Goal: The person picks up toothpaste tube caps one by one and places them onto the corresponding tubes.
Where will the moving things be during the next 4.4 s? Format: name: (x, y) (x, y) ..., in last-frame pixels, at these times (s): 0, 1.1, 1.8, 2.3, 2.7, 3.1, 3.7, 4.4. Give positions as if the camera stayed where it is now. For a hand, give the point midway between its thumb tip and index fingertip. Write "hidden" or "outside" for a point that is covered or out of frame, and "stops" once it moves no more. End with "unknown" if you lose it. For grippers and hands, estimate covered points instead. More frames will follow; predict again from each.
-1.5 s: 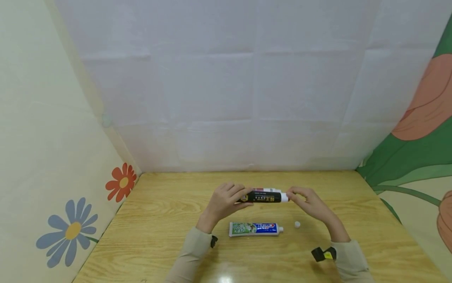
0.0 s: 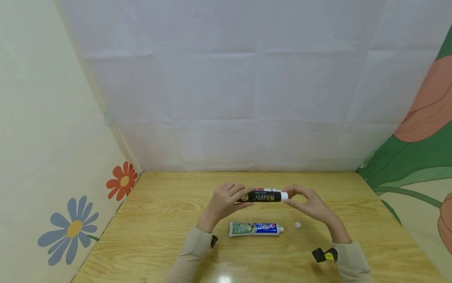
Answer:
left hand: (246, 197) (245, 198) (247, 198) (246, 198) (245, 198) (245, 199) (239, 201) (236, 203)

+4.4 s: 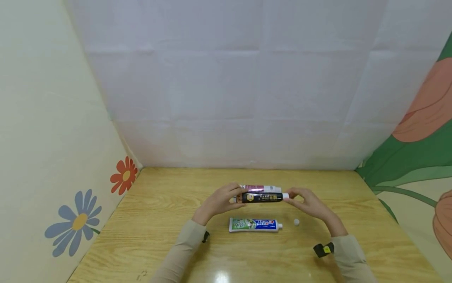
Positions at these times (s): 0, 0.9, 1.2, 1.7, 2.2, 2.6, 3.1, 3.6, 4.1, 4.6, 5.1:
black toothpaste tube: (258, 198) (260, 202) (259, 202) (259, 203) (258, 203) stops
wide white toothpaste cap: (285, 197) (285, 201) (285, 201) (283, 202) (283, 203) (283, 204) stops
left hand: (238, 199) (237, 203) (237, 203) (236, 204) (236, 205) (236, 208) (236, 209) (236, 209) (236, 209) (240, 207) (243, 210)
right hand: (276, 199) (276, 202) (276, 203) (275, 204) (275, 205) (275, 206) (274, 207) (273, 208) (274, 208) (277, 208) (279, 212)

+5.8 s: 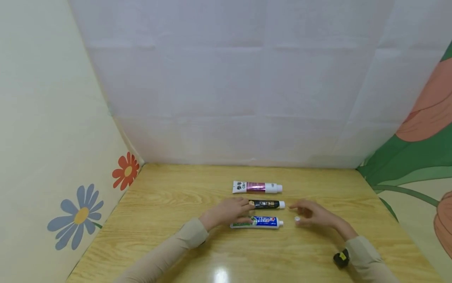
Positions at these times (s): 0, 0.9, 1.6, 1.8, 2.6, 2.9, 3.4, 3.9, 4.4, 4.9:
blue and green toothpaste tube: (256, 222) (256, 222) (256, 222) (255, 221) (255, 220) (255, 219) (254, 218) (253, 212) (253, 206) (252, 202)
small white toothpaste cap: (297, 219) (297, 218) (296, 218) (296, 217) (296, 215) (295, 213) (294, 210) (292, 206) (292, 203) (291, 199)
left hand: (246, 215) (248, 223) (248, 223) (248, 222) (246, 221) (247, 220) (246, 218) (245, 212) (243, 207) (243, 202)
right hand: (286, 215) (288, 219) (288, 219) (287, 218) (287, 217) (287, 216) (285, 212) (284, 208) (282, 205) (282, 200)

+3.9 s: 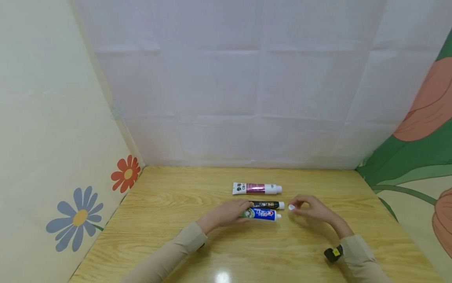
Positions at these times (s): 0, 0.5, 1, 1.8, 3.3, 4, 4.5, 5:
blue and green toothpaste tube: (253, 213) (252, 207) (252, 203) (251, 193) (253, 190) (255, 190) stops
small white toothpaste cap: (291, 207) (291, 203) (290, 199) (289, 191) (283, 190) stops
left hand: (245, 212) (243, 208) (242, 203) (242, 196) (242, 192) stops
right hand: (283, 209) (282, 205) (281, 200) (279, 192) (274, 191) (273, 191) (275, 192) (279, 192)

